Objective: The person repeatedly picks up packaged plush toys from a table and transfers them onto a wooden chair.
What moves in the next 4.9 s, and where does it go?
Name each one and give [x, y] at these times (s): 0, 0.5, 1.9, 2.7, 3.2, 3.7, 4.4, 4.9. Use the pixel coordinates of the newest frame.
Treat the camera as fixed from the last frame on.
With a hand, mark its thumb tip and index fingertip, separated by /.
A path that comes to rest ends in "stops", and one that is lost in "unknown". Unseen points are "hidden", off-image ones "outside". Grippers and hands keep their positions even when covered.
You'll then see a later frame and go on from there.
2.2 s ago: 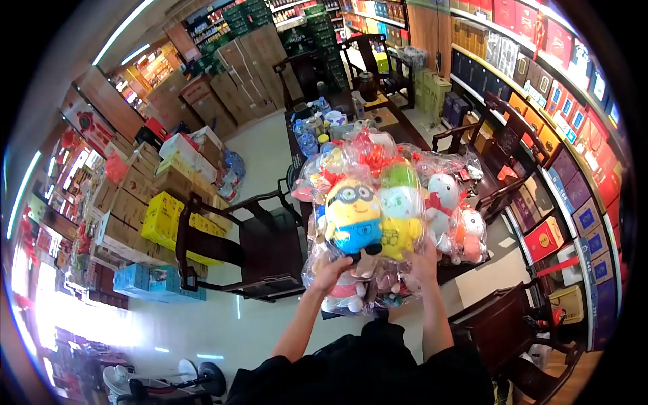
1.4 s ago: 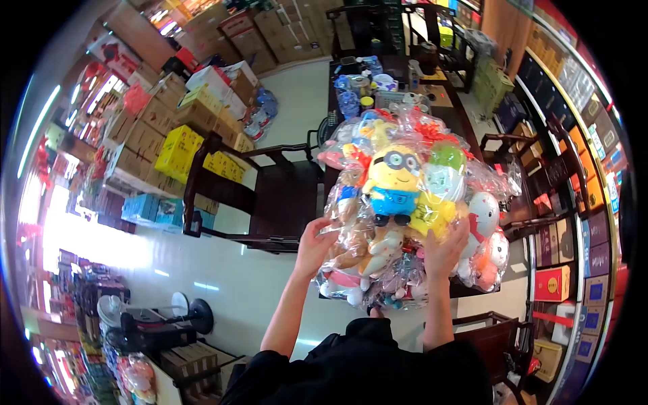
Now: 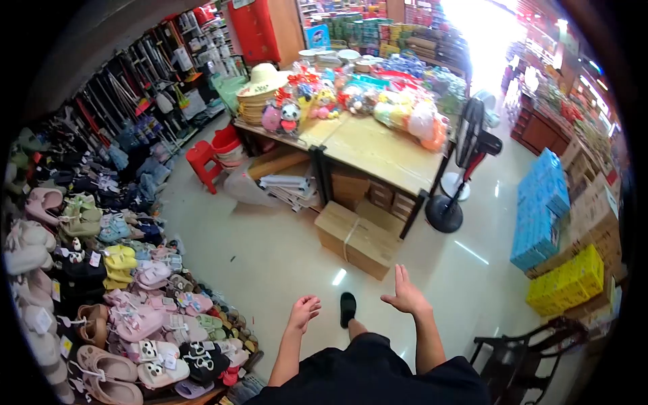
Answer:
wrapped panda and pink plush pack: [281, 115] [281, 115] [281, 112] [322, 108] [437, 263] outside outside hidden
left hand: [315, 298]/[315, 298] [285, 210]/[286, 213] [269, 121]/[268, 117] [291, 120]/[296, 114] [392, 209]/[419, 211] [464, 361]/[482, 364] outside unknown
right hand: [384, 298]/[401, 266] [349, 197]/[362, 171] [282, 114]/[292, 114] [324, 123]/[348, 121] [403, 286]/[431, 312] outside outside unknown

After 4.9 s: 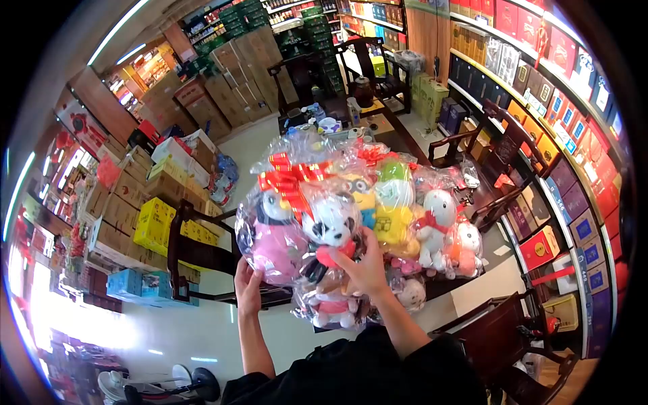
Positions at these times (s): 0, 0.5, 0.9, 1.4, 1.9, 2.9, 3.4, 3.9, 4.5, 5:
wrapped panda and pink plush pack: [302, 225] [343, 149] [352, 136] [336, 116] [333, 164] [328, 166] stops
left hand: [261, 269]/[255, 251] [305, 171]/[300, 163] [302, 143]/[305, 143] [295, 120]/[299, 124] [303, 164]/[304, 172] [304, 171]/[299, 175] [233, 261]/[232, 255] outside outside unknown
right hand: [335, 255]/[355, 231] [378, 178]/[394, 152] [385, 155]/[397, 137] [369, 125]/[377, 109] [350, 154]/[361, 148] [346, 156]/[351, 147] [328, 195]/[333, 181] [213, 384]/[209, 374] outside outside

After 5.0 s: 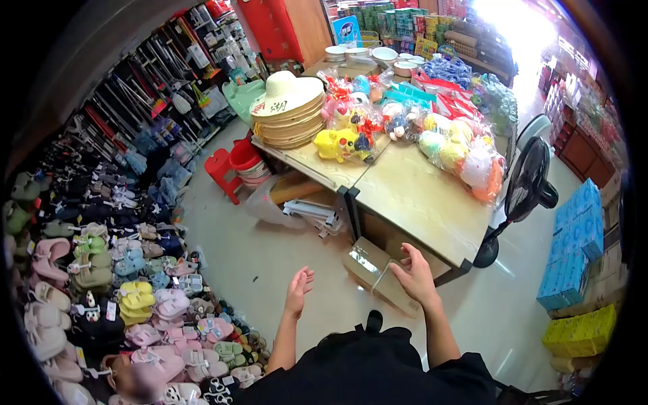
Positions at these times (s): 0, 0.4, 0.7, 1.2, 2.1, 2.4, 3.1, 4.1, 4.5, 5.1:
wrapped Pikachu plush with blue cap: [342, 144] [342, 144] [342, 144] [346, 141] [376, 184] [417, 275] outside hidden hidden hidden
left hand: [303, 274]/[308, 269] [301, 192]/[303, 191] [308, 154]/[305, 149] [323, 141]/[324, 126] [338, 180]/[345, 171] [368, 258]/[385, 250] outside unknown
right hand: [393, 267]/[406, 245] [348, 199]/[361, 189] [324, 164]/[337, 163] [338, 158]/[342, 161] [355, 206]/[362, 205] [381, 306]/[390, 309] outside unknown

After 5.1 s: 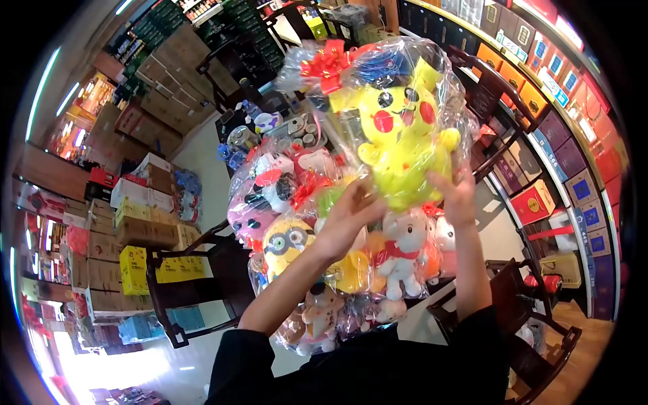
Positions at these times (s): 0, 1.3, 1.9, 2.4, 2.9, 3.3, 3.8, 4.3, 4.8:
wrapped Pikachu plush with blue cap: [400, 127] [382, 160] [373, 156] [352, 182] hidden hidden hidden hidden hidden
left hand: [380, 207]/[375, 179] [397, 181]/[392, 183] [395, 179]/[376, 166] [306, 248]/[297, 214] [224, 345]/[219, 327] outside outside outside outside
right hand: [431, 172]/[437, 145] [394, 183]/[405, 180] [401, 171]/[404, 177] [398, 175]/[397, 180] [392, 166]/[397, 169] [349, 220]/[359, 206] [257, 361]/[254, 347] outside outside

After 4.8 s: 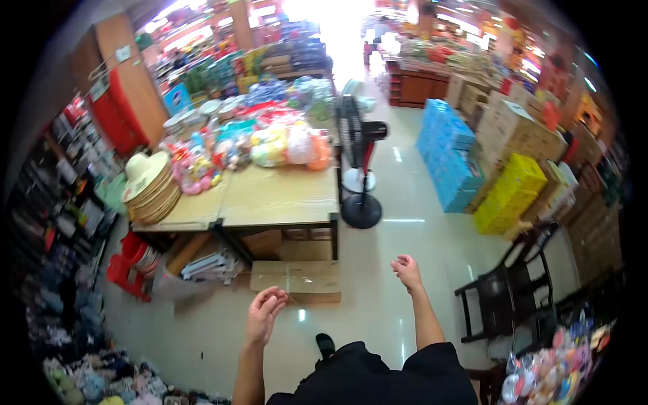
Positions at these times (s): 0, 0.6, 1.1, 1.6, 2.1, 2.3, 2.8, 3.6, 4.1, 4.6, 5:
wrapped pink plush and yellow tiger pack: [195, 170] [195, 170] [195, 170] [193, 173] [196, 177] [196, 180] [209, 186] [319, 292] [369, 382] [460, 385] [506, 396]
left hand: [272, 300]/[276, 290] [192, 271]/[197, 268] [177, 210]/[179, 211] [186, 186]/[184, 184] [190, 191]/[186, 188] [190, 198]/[189, 192] [194, 200]/[193, 190] [287, 288]/[296, 274] [345, 360]/[361, 353] [447, 364]/[453, 360] [500, 375]/[504, 372]
right hand: [394, 263]/[399, 257] [291, 225]/[296, 219] [217, 191]/[226, 187] [208, 178]/[219, 172] [210, 184]/[217, 181] [210, 190]/[217, 185] [223, 210]/[232, 203] [309, 335]/[329, 336] [333, 402]/outside outside outside

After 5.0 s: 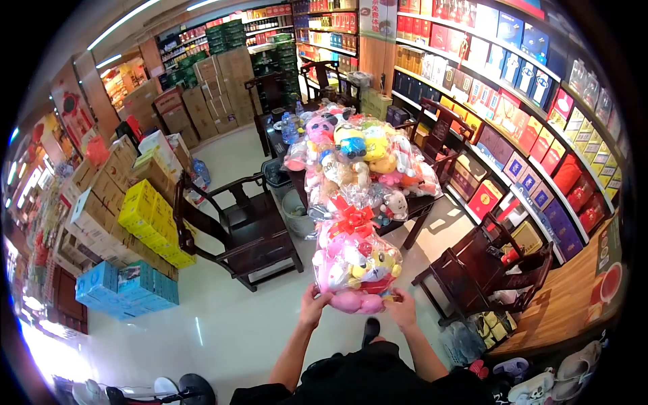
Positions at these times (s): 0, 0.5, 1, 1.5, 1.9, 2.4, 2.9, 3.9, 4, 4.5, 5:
wrapped pink plush and yellow tiger pack: [356, 268] [374, 165] [402, 101] [390, 99] [380, 106] [381, 110] [383, 110] [376, 114] [376, 114] [376, 114] hidden
left hand: [330, 295]/[327, 285] [358, 194]/[354, 191] [393, 121]/[386, 121] [390, 112]/[388, 115] [392, 112]/[387, 115] [396, 114]/[385, 117] [400, 116]/[393, 108] [379, 126]/[372, 124] [374, 129]/[365, 127] [352, 221]/[338, 217] outside
right hand: [385, 302]/[390, 290] [405, 196]/[408, 188] [427, 123]/[426, 122] [414, 109]/[412, 108] [400, 116]/[397, 116] [402, 123]/[398, 124] [404, 126]/[401, 128] [399, 113]/[398, 112] [395, 113]/[394, 111] [360, 153]/[357, 152] [275, 348]/[257, 342]

